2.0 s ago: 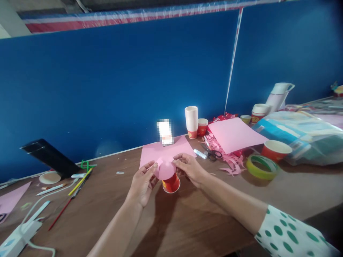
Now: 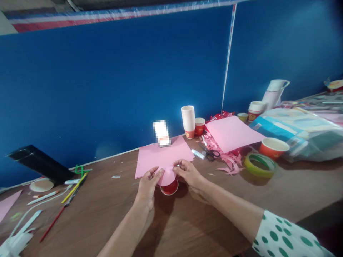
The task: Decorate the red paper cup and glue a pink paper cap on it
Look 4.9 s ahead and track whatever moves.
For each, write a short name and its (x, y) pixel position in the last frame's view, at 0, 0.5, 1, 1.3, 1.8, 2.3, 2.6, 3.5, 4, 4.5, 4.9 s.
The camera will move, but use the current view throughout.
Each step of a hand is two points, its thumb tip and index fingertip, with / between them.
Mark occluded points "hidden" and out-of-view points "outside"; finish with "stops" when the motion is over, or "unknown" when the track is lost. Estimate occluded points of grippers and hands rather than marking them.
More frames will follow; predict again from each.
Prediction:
left hand: (164, 168)/(160, 166) (162, 168)/(161, 167) (163, 176)/(158, 168) (164, 176)/(158, 168) (164, 175)/(159, 168) (164, 176)/(158, 167) (164, 176)/(158, 167) (167, 176)/(160, 168) (163, 177)/(158, 168) stops
right hand: (172, 168)/(175, 165) (172, 167)/(174, 166) (169, 174)/(172, 165) (169, 176)/(172, 165) (167, 178)/(171, 164) (170, 172)/(172, 165) (170, 172)/(172, 165) (169, 176)/(171, 165) (168, 176)/(171, 165) (168, 175)/(171, 165) (167, 179)/(171, 164)

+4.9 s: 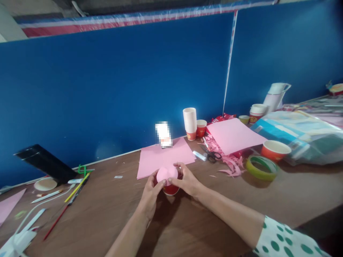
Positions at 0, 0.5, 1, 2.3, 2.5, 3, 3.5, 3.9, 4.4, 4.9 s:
red paper cup: (171, 189) (171, 189) (170, 187) (112, 160) (111, 160) (110, 159) (105, 160) stops
pink paper circle: (167, 174) (167, 175) (167, 175) (107, 154) (106, 154) (104, 154) (99, 154) stops
left hand: (165, 178)/(159, 168) (164, 178)/(159, 168) (173, 191)/(159, 168) (116, 162)/(103, 161) (115, 162)/(104, 161) (113, 162)/(105, 162) (108, 162)/(100, 163) (106, 163)/(99, 163) (106, 169)/(101, 166) (150, 175)/(146, 168)
right hand: (169, 180)/(173, 165) (171, 175)/(174, 166) (182, 164)/(182, 162) (169, 198)/(162, 187) (169, 198)/(161, 186) (169, 199)/(161, 188) (169, 199)/(161, 188) (169, 199)/(161, 188) (169, 199)/(160, 188) (169, 193)/(162, 190)

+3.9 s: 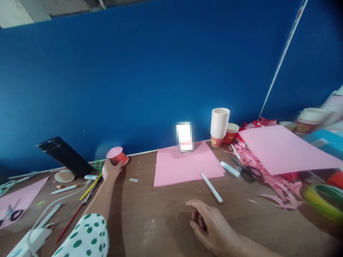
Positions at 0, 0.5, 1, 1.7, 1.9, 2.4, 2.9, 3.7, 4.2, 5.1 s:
white and blue glue stick: (230, 168) (230, 168) (230, 168) (230, 168) (230, 168) (208, 171) (188, 188) (203, 195) (204, 195) (219, 164)
left hand: (122, 161)/(114, 161) (121, 168)/(116, 164) (172, 187)/(167, 176) (201, 198)/(194, 185) (201, 198)/(195, 185) (201, 200)/(199, 189) (196, 197)/(195, 197) (206, 204)/(205, 194) (206, 204)/(207, 194) (203, 202)/(200, 188)
right hand: (196, 224)/(186, 207) (196, 224)/(186, 208) (199, 219)/(190, 212) (248, 165)/(245, 160) (242, 167)/(240, 163) (217, 181)/(215, 177) (231, 170)/(226, 164) (214, 187)/(209, 184) (214, 194)/(209, 188) (226, 174)/(222, 168)

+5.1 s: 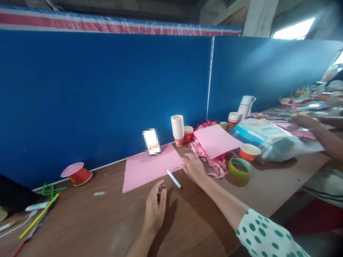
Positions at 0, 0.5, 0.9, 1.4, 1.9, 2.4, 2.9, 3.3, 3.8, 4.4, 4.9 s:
white and blue glue stick: (179, 159) (184, 149) stops
white marker pen: (174, 179) (170, 173) (193, 147) (186, 145) (187, 146) (186, 143) (186, 143) (178, 158) (167, 182) (162, 187) (164, 189)
left hand: (165, 191)/(163, 182) (166, 191)/(165, 183) (166, 191)/(166, 184) (166, 191)/(166, 184) (167, 191)/(166, 184) (167, 191)/(167, 184) (167, 191)/(167, 184) (164, 189)/(162, 181) (153, 184)/(152, 181) (150, 184)/(149, 180) (157, 185)/(158, 183)
right hand: (183, 165)/(181, 162) (173, 176)/(174, 174) (191, 152)/(193, 149) (188, 147)/(190, 144) (190, 148)/(191, 145) (187, 146)/(189, 143) (187, 144)/(189, 142) (176, 162)/(175, 160) (162, 189)/(163, 184) (165, 188)/(167, 194) (165, 190)/(165, 195)

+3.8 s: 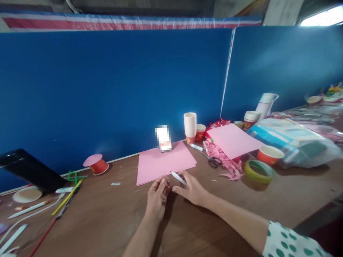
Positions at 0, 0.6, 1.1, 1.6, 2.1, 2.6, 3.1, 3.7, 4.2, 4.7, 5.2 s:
white marker pen: (179, 178) (174, 183) (176, 185) (201, 150) (203, 155) stops
pink paper sheet: (234, 140) (234, 140) (234, 140) (234, 140) (225, 138) (174, 202) (182, 207) (188, 205) stops
yellow-green tape roll: (259, 171) (259, 171) (259, 171) (259, 171) (259, 171) (259, 171) (259, 171) (261, 172) (181, 178) (164, 188) (165, 189)
left hand: (166, 179)/(165, 176) (163, 179)/(162, 175) (171, 180)/(170, 178) (179, 184)/(174, 176) (171, 181)/(170, 175) (144, 172)/(144, 169) (189, 204)/(191, 195) (191, 209)/(192, 199) (202, 222)/(202, 220) (203, 230)/(204, 228) (206, 226)/(208, 224)
right hand: (175, 185)/(176, 180) (178, 184)/(179, 190) (178, 186)/(178, 191) (204, 155)/(202, 147) (214, 160)/(213, 148) (201, 234)/(195, 230) (220, 210)/(214, 209) (264, 181)/(263, 178) (185, 188)/(180, 184) (167, 204)/(163, 187) (169, 201)/(167, 172)

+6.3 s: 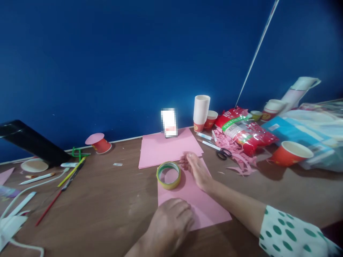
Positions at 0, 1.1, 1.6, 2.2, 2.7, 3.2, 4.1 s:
right hand: (187, 154)/(184, 155) (180, 181)/(175, 168) (183, 183)/(175, 175) (180, 182)/(175, 171) (175, 184)/(173, 170) (203, 186)/(195, 170) unknown

